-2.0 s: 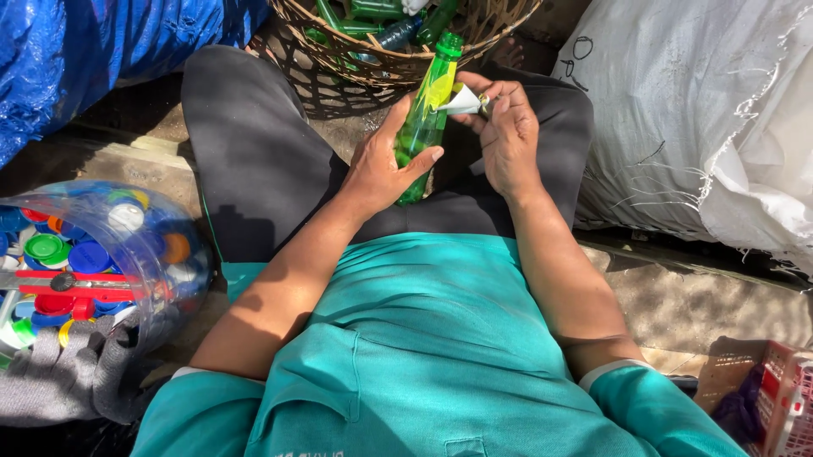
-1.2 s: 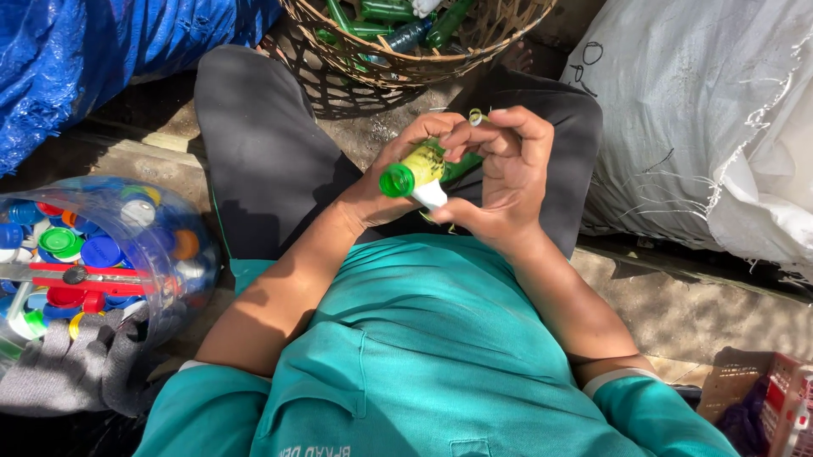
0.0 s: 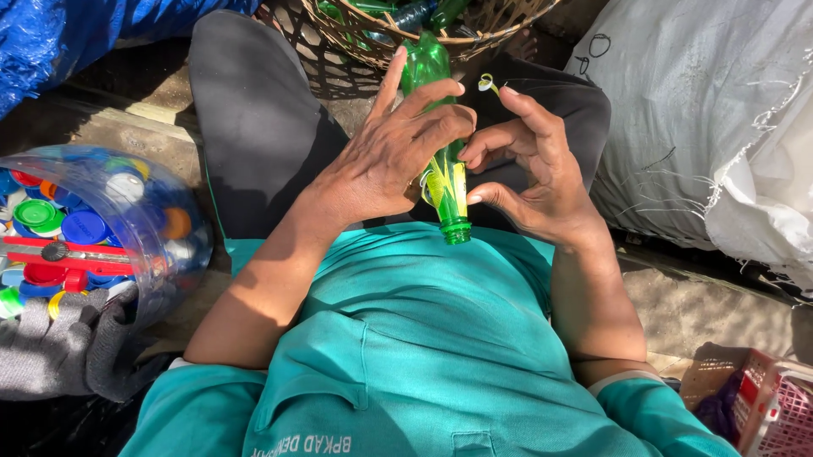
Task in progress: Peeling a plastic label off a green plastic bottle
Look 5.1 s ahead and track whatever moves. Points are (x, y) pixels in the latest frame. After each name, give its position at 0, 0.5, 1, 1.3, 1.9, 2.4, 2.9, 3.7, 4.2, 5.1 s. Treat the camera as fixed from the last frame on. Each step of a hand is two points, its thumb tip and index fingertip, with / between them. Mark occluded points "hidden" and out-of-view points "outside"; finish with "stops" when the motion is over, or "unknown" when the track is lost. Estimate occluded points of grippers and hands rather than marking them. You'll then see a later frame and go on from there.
green plastic bottle: (440, 137) (452, 156) (456, 150) (459, 150) (463, 152) stops
yellow-green plastic label: (443, 183) (449, 198) (450, 199) (450, 204) (454, 210) (457, 210) (456, 206) (460, 208) stops
left hand: (427, 168)/(469, 131) (444, 192)/(468, 163) (463, 181)/(482, 135) (475, 201)/(488, 138) (469, 192)/(496, 124) (473, 187)/(498, 116) (466, 178)/(490, 126) (481, 187)/(501, 107) (482, 197)/(493, 100) (479, 176)/(499, 96)
right hand: (471, 200)/(510, 93) (465, 205)/(509, 111) (465, 206)/(517, 118) (462, 197)/(522, 124) (466, 198)/(523, 122) (468, 202)/(525, 122) (469, 197)/(532, 118) (470, 199)/(528, 117) (475, 195)/(552, 111) (471, 204)/(539, 115)

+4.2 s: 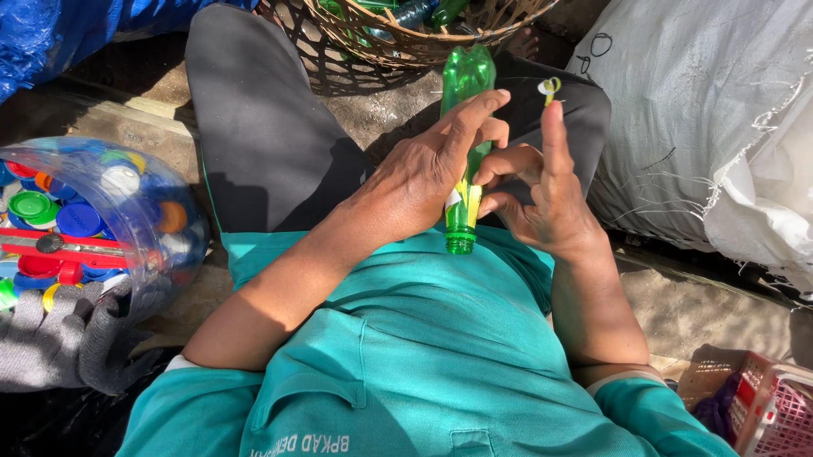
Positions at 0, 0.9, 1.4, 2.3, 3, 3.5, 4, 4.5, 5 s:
green plastic bottle: (466, 149) (469, 147) (468, 153) (469, 160) (481, 155) (476, 155) (479, 164) (478, 169) (503, 167)
yellow-green plastic label: (464, 201) (467, 203) (465, 207) (467, 212) (480, 208) (473, 215) (474, 216) (476, 216) (490, 210)
left hand: (484, 195)/(498, 98) (482, 174)/(504, 94) (487, 197)/(492, 99) (490, 206)/(501, 102) (485, 170)/(510, 97) (464, 182)/(512, 102) (470, 199)/(508, 109) (465, 215)/(493, 92) (477, 315)/(529, 140)
right hand: (476, 193)/(556, 110) (473, 203)/(543, 113) (481, 199)/(534, 117) (484, 206)/(513, 130) (505, 192)/(616, 98) (502, 170)/(535, 118) (504, 199)/(579, 126) (519, 183)/(527, 151) (537, 162)/(564, 173)

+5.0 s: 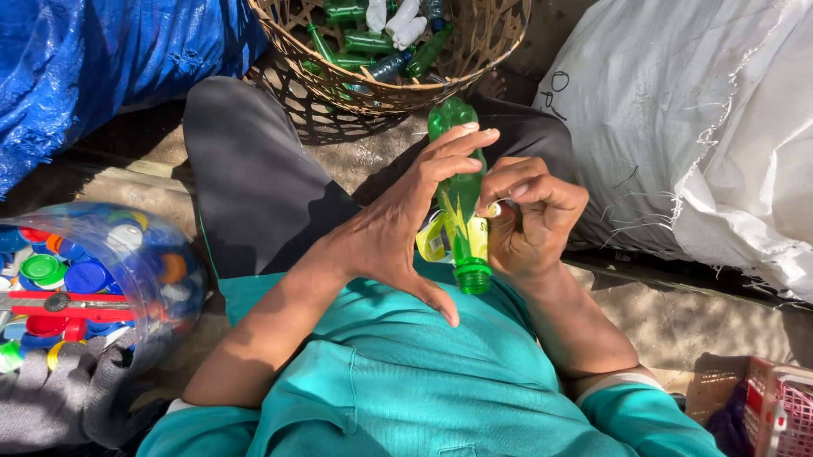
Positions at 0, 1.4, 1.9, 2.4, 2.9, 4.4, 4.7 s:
green plastic bottle: (462, 193) (446, 192) (441, 194) (440, 196) (443, 196) (435, 216) (420, 208)
yellow-green plastic label: (456, 232) (445, 246) (441, 247) (444, 250) (436, 254) (426, 252) (408, 240)
left hand: (456, 331)/(479, 168) (459, 316)/(463, 166) (454, 313)/(456, 162) (462, 331)/(456, 161) (451, 339)/(454, 162) (430, 340)/(466, 211) (417, 328)/(451, 205)
right hand: (492, 186)/(515, 194) (479, 218)/(513, 206) (471, 258)/(508, 184) (502, 208)/(531, 213) (480, 238)/(518, 227) (483, 251)/(552, 260) (458, 264)/(529, 242)

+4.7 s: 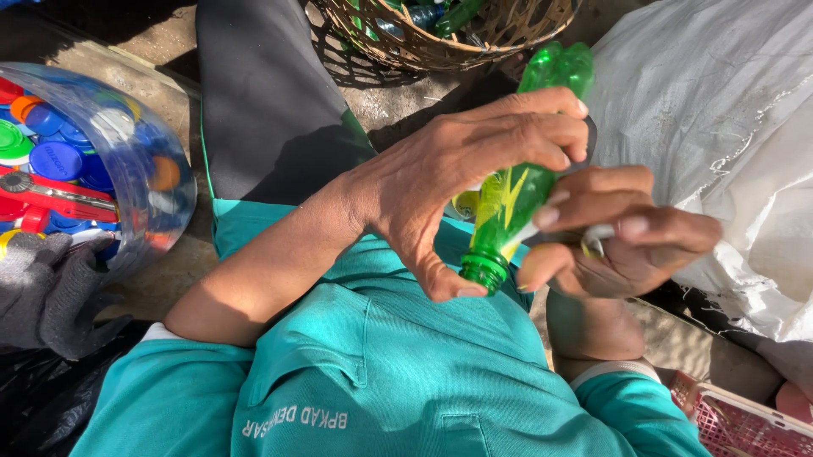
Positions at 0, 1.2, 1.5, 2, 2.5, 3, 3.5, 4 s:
green plastic bottle: (522, 175) (505, 149) (502, 146) (498, 148) (492, 147) (509, 135) (485, 144) (473, 120)
yellow-green plastic label: (497, 207) (491, 163) (491, 164) (491, 174) (488, 164) (522, 121) (504, 137) (487, 126)
left hand: (483, 302)/(560, 179) (485, 152)/(529, 127) (480, 148)/(527, 125) (474, 137)/(521, 128) (478, 103)/(510, 128) (435, 79)/(501, 112) (476, 128)/(507, 114) (482, 106)/(493, 110)
right hand: (532, 245)/(636, 236) (552, 168)/(615, 160) (545, 164)/(609, 161) (524, 190)/(592, 169) (526, 176)/(585, 149) (581, 96)/(609, 88) (523, 122)/(588, 81) (509, 125)/(580, 60)

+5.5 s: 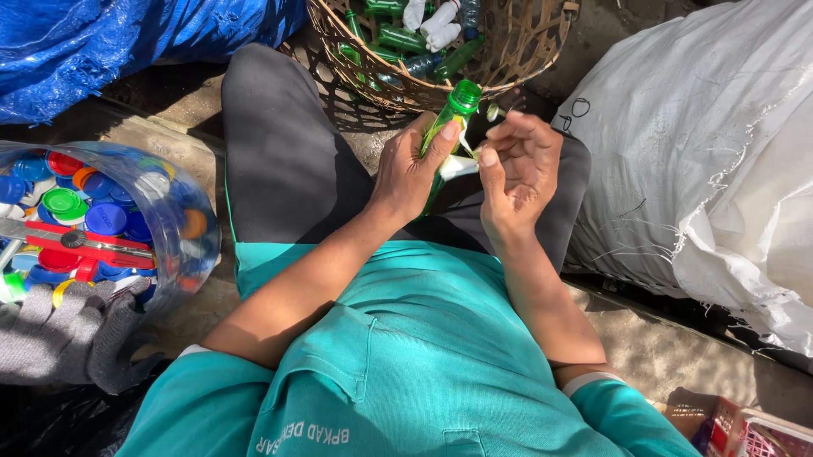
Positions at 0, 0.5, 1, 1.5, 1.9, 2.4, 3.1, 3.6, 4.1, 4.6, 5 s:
green plastic bottle: (442, 143) (456, 174) (446, 189) (461, 201) (461, 206) (459, 206) (469, 205) (476, 206) (475, 203) (469, 189) (471, 197)
yellow-green plastic label: (452, 146) (466, 161) (454, 179) (457, 181) (460, 183) (456, 185) (479, 192) (481, 201) (482, 215) (464, 256) (532, 219)
left hand: (456, 126)/(448, 153) (459, 153)/(464, 162) (451, 159)/(459, 123) (449, 140)/(456, 130) (457, 141)/(460, 138) (451, 140)/(454, 138) (461, 182)/(472, 151) (478, 183)/(479, 155) (482, 176)/(471, 151) (472, 147)/(447, 139) (467, 152)/(455, 132)
right hand: (488, 149)/(515, 118) (486, 133)/(532, 95) (462, 150)/(490, 115) (457, 160)/(487, 122) (468, 167)/(506, 157) (467, 174)/(507, 169) (463, 212)/(506, 158) (496, 209)/(522, 186) (494, 215)/(515, 217) (472, 266)/(478, 268) (533, 220)/(541, 202)

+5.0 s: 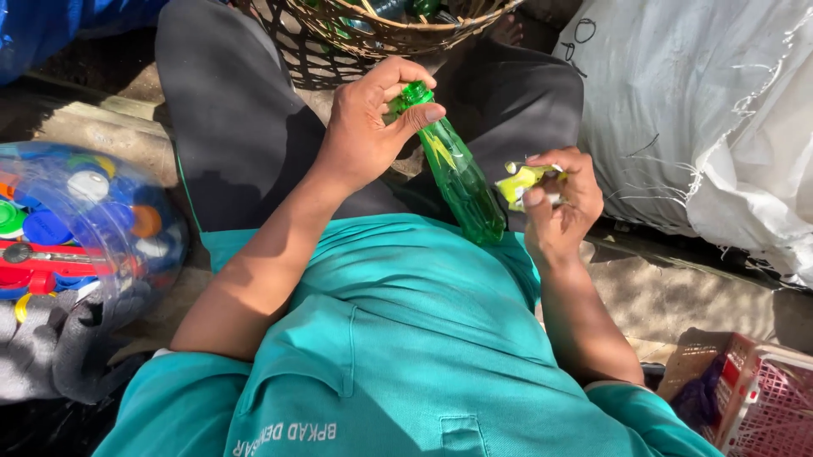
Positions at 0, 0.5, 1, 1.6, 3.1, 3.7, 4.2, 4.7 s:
green plastic bottle: (453, 166) (382, 153) (403, 154) (383, 160) (379, 172) (344, 170) (433, 161) (430, 223)
yellow-green plastic label: (526, 184) (499, 127) (464, 103) (457, 122) (451, 117) (412, 125) (22, 166) hidden
left hand: (445, 114)/(429, 91) (342, 30)/(385, 33) (468, 140)/(453, 78) (428, 120)/(432, 108) (450, 145)/(452, 116) (366, 95)/(373, 87) (423, 78)/(435, 63) (380, 60)/(391, 27)
right hand: (527, 185)/(536, 163) (506, 135)/(536, 135) (477, 125)/(492, 126) (484, 131)/(496, 91) (455, 116)/(458, 116) (422, 83)/(426, 96) (116, 139)/(4, 160) unknown

